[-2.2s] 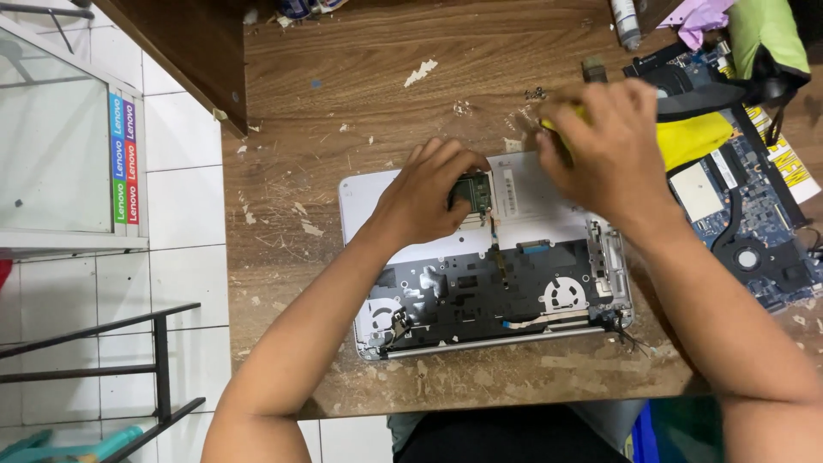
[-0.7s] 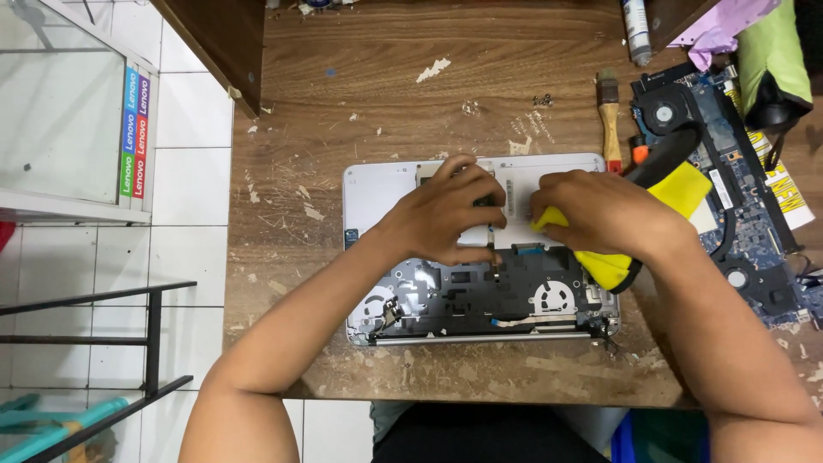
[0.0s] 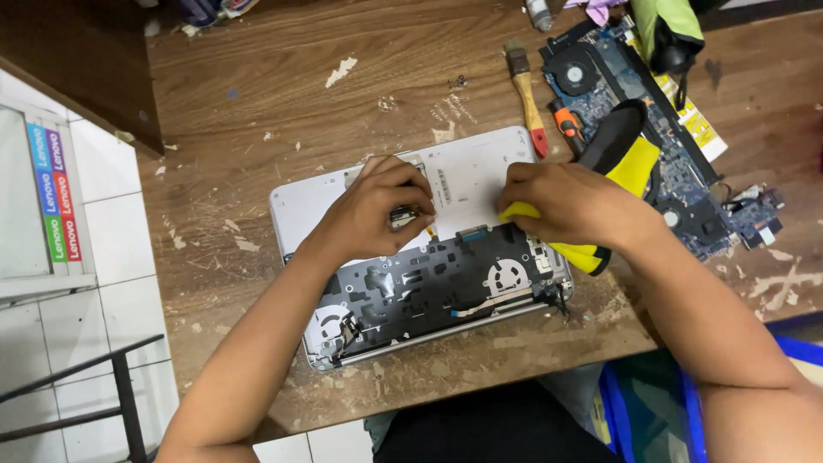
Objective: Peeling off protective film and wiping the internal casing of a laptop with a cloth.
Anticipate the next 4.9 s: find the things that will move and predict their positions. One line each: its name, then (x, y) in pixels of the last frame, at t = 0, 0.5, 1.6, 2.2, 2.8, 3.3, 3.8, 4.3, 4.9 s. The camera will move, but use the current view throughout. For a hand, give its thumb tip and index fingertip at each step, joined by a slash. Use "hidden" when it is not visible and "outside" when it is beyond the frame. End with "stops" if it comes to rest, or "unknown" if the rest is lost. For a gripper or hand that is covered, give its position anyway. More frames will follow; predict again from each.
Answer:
yellow and gray microfiber cloth: (617, 174) (623, 190) (619, 189) (597, 200) (621, 198) (519, 171) (452, 183) (477, 188) (476, 75)
left hand: (430, 222)/(422, 219) (429, 222)/(424, 220) (430, 208)/(429, 207) (426, 198)/(429, 195) (418, 190)/(423, 187) (310, 131)/(311, 126) (325, 138)/(329, 138) stops
right hand: (518, 224)/(507, 214) (510, 222)/(499, 215) (516, 204)/(503, 200) (483, 217)/(477, 205) (511, 213)/(504, 200) (430, 240)/(426, 235) (371, 243)/(364, 244) (389, 238)/(384, 241) (399, 192)/(392, 183)

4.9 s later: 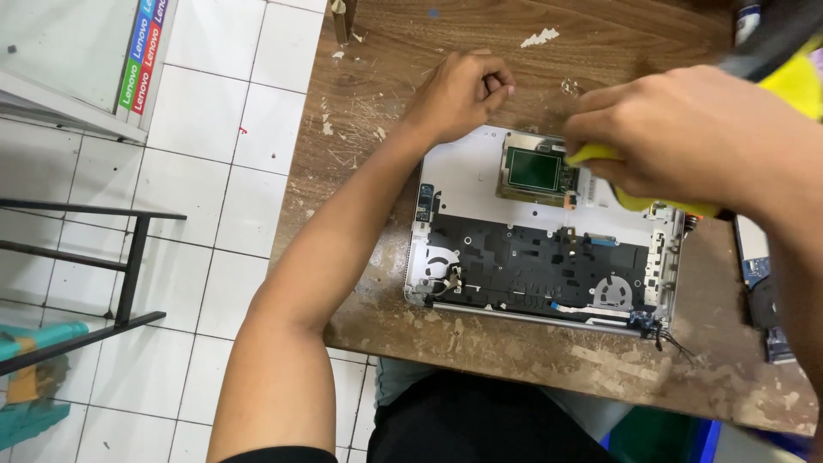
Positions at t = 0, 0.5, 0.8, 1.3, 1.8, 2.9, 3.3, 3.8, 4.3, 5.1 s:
yellow and gray microfiber cloth: (778, 84) (565, 133) (573, 125) (548, 129) (538, 130) (569, 136) (567, 143) (660, 157) (717, 181) (789, 216)
right hand: (601, 166)/(591, 155) (480, 209)/(470, 204) (498, 204)/(485, 209) (466, 203)/(457, 203) (461, 204)/(452, 200) (500, 207)/(479, 209) (499, 215)/(474, 215) (584, 225)/(559, 220) (621, 230)/(601, 224) (680, 237)/(668, 219)

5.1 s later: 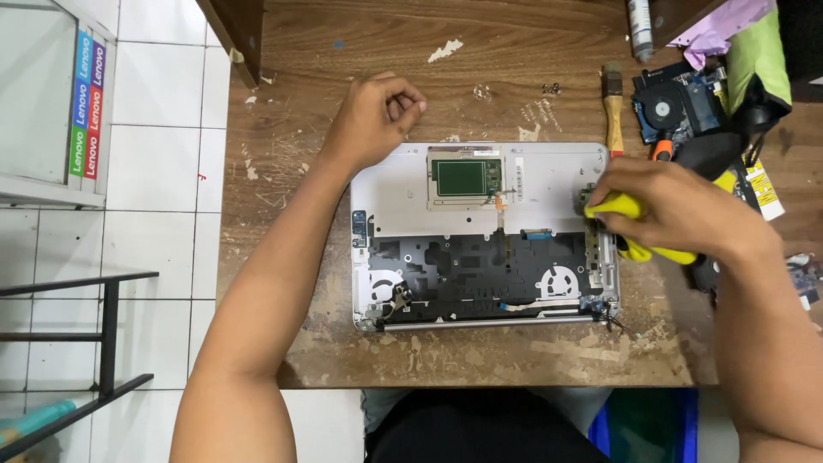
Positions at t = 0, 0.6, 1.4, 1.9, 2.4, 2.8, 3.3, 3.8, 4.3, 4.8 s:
yellow and gray microfiber cloth: (694, 186) (694, 176) (692, 167) (635, 156) (686, 183) (673, 199) (715, 176) (702, 153) (709, 154) (654, 142)
left hand: (422, 106)/(423, 111) (421, 106)/(422, 107) (421, 105)/(424, 105) (416, 106)/(421, 100) (419, 105)/(422, 101) (422, 104)/(425, 103) (418, 104)/(422, 99) (415, 102)/(420, 98) (408, 102)/(411, 105) (405, 100)/(411, 107)
right hand: (605, 222)/(592, 206) (586, 195)/(576, 180) (575, 184)/(568, 173) (522, 184)/(510, 178) (585, 175)/(579, 166) (630, 151)/(630, 142) (607, 179)/(602, 169) (584, 166)/(575, 156) (608, 165)/(586, 170) (538, 168)/(530, 157)

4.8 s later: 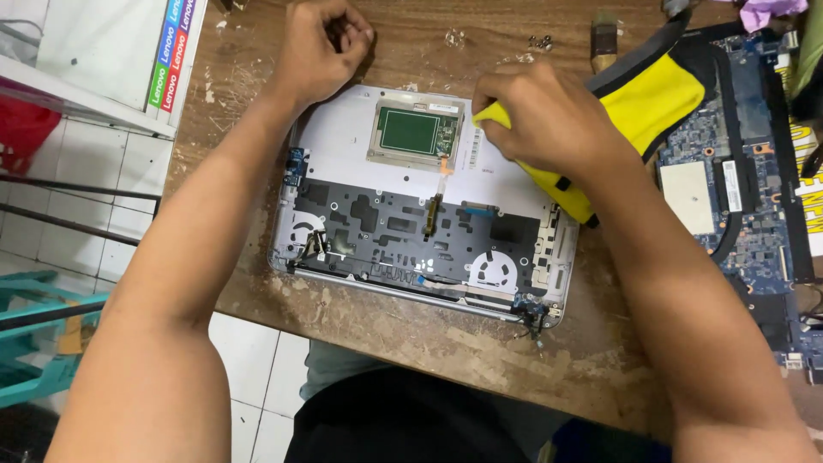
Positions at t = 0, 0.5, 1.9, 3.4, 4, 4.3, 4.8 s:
yellow and gray microfiber cloth: (638, 109) (625, 108) (618, 80) (609, 74) (616, 75) (617, 82) (614, 76)
left hand: (365, 32)/(371, 41) (369, 25)/(366, 28) (466, 92)/(467, 91) (462, 101)/(469, 93) stops
right hand: (491, 124)/(487, 112) (487, 123)/(492, 107) (500, 107)/(495, 90) (486, 112)/(496, 108) (490, 111)/(500, 105) (494, 107)/(504, 103) (488, 117)/(496, 115)

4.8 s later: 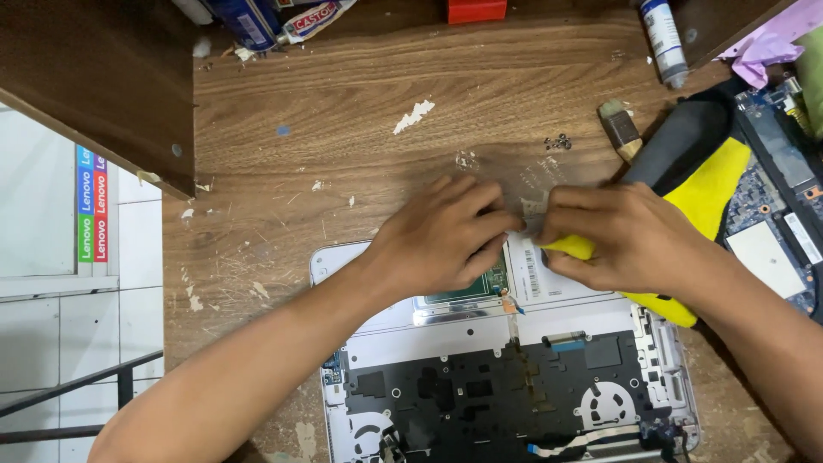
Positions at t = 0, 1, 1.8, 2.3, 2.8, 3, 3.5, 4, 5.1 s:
yellow and gray microfiber cloth: (694, 195) (692, 196) (615, 251) (615, 251) (615, 251) (648, 227) (672, 202) (683, 208) (674, 209)
left hand: (504, 240)/(508, 230) (503, 239)/(507, 231) (499, 251)/(514, 230) (499, 247)/(511, 230) (499, 243)/(511, 230) (506, 248)/(515, 232) (498, 240)/(513, 218) (491, 234)/(514, 215) (468, 208)/(501, 213)

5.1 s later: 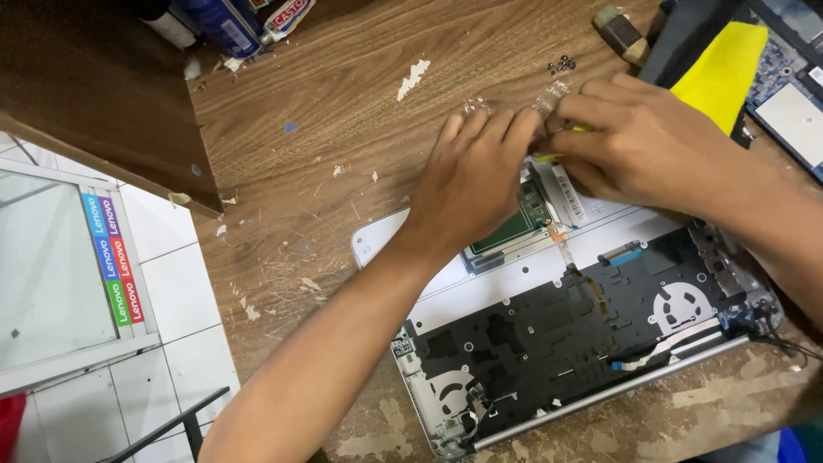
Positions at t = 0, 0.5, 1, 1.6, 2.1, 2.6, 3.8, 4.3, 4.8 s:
yellow and gray microfiber cloth: (705, 87) (704, 82) (721, 139) (731, 146) (778, 176) outside (759, 213) (736, 193) (705, 126)
left hand: (493, 150)/(528, 144) (497, 147)/(525, 141) (490, 153)/(529, 129) (489, 153)/(528, 137) (490, 163)/(527, 149) (511, 161)/(523, 162) (525, 166)/(537, 161) (525, 165)/(528, 168) (529, 164)/(531, 169)
right hand: (565, 158)/(560, 146) (559, 158)/(554, 142) (610, 139)/(584, 116) (656, 108)/(642, 95) (672, 112)/(672, 104) (696, 142)/(689, 137) (670, 129)/(690, 113) (667, 128)/(687, 118) (678, 137)/(687, 114)

